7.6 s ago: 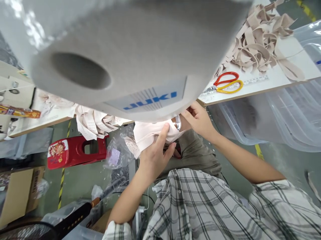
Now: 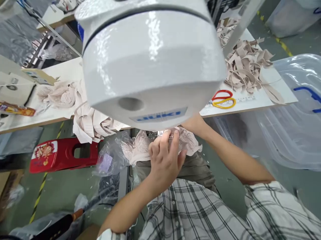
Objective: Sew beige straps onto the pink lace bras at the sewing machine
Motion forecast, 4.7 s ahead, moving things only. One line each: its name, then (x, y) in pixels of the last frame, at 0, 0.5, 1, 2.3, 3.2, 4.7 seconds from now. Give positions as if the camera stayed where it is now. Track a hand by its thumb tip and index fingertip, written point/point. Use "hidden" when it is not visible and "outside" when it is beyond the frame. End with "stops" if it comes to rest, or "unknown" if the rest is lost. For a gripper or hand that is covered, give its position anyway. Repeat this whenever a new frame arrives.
pink lace bra: (185, 141) (184, 141) (178, 143) (180, 150) (176, 150) (181, 158)
beige strap: hidden hidden hidden (173, 123) (231, 130) (172, 157)
left hand: (184, 148)/(178, 133) (180, 144)/(176, 131) (160, 139)/(156, 131) (166, 133)/(160, 131) (145, 146)/(142, 145) (169, 159)/(172, 161)

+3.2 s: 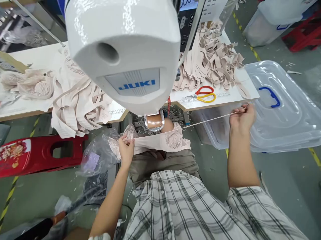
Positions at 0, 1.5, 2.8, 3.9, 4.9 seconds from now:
beige strap: (210, 120) (157, 143) (156, 138) (164, 136) (157, 121)
left hand: (133, 138)/(130, 137) (155, 144)/(157, 146) (155, 137)/(156, 141) (158, 136)/(161, 138) (142, 129)/(153, 125)
right hand: (246, 96)/(248, 106) (159, 153)/(158, 156) (158, 144)/(154, 148) (161, 139)/(162, 144) (156, 121)/(156, 126)

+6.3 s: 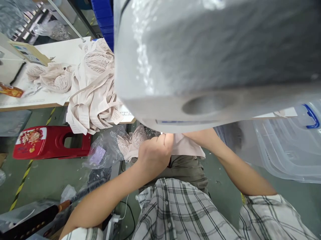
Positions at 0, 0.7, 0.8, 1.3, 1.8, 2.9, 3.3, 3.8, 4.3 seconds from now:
pink lace bra: (186, 146) (186, 147) (184, 147) (179, 152) (155, 179) (172, 164) (179, 166) (171, 167) (167, 167)
red and yellow scissors: (228, 113) (228, 113) (228, 113) (228, 113) (228, 113) (228, 113) (224, 108) (192, 178) (172, 169)
beige strap: hidden hidden hidden (160, 149) (147, 154) (165, 147) (166, 151) (163, 156) (161, 157)
left hand: (166, 139)/(168, 138) (165, 139)/(171, 134) (164, 139)/(169, 135) (169, 150)/(167, 151) (146, 161)/(131, 171) (162, 148)/(161, 156) (166, 152)/(166, 160) (164, 148)/(167, 155) (161, 149)/(165, 156)
right hand: (180, 127)/(175, 126) (182, 127)/(177, 123) (181, 128)/(175, 123) (182, 141)/(187, 148) (148, 147)/(149, 146) (166, 153)/(163, 154) (227, 107)/(222, 101) (199, 175)/(196, 163) (180, 163)/(179, 153)

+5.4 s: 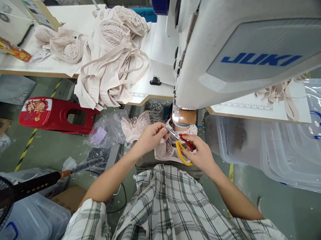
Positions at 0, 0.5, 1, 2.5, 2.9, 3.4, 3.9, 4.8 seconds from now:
pink lace bra: (172, 145) (177, 146) (180, 144) (202, 134) (202, 134) (202, 134) (204, 133) (206, 137)
red and yellow scissors: (181, 143) (205, 144) (238, 101) stops
beige strap: (167, 128) (161, 123) hidden hidden hidden hidden hidden hidden
left hand: (168, 128)/(167, 136) (161, 126)/(162, 129) (161, 125)/(160, 130) (184, 118)/(184, 116) (183, 118)/(184, 115) (180, 119)/(180, 116) (181, 118)/(180, 117) (182, 118)/(183, 116)
right hand: (182, 148)/(180, 139) (202, 145)/(201, 138) (209, 126)/(205, 123) (194, 98)/(196, 99) (196, 98)/(194, 96) (193, 97)/(191, 98) (195, 96)/(194, 99) (205, 99)/(201, 103)

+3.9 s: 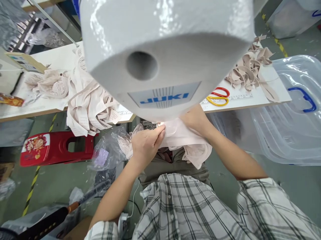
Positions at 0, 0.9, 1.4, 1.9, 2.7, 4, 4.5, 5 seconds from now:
pink lace bra: (187, 139) (190, 142) (180, 154) (186, 172) (187, 186) (191, 165) (180, 175) (179, 174)
beige strap: hidden hidden (195, 145) (202, 184) hidden hidden hidden hidden
beige strap: hidden hidden hidden hidden hidden (225, 59) (206, 146) (196, 138)
left hand: (162, 130)/(163, 128) (163, 130)/(165, 127) (175, 158)/(171, 142) (177, 174)/(173, 176) outside/(197, 230) (190, 145)/(177, 156) (190, 157)/(179, 167) (184, 156)/(174, 168)
right hand: (170, 107)/(170, 109) (178, 108)/(178, 112) (181, 154)/(182, 152) (189, 189)/(184, 185) (191, 160)/(191, 152) (217, 60)/(225, 61) (190, 158)/(191, 157) (183, 146)/(185, 148)

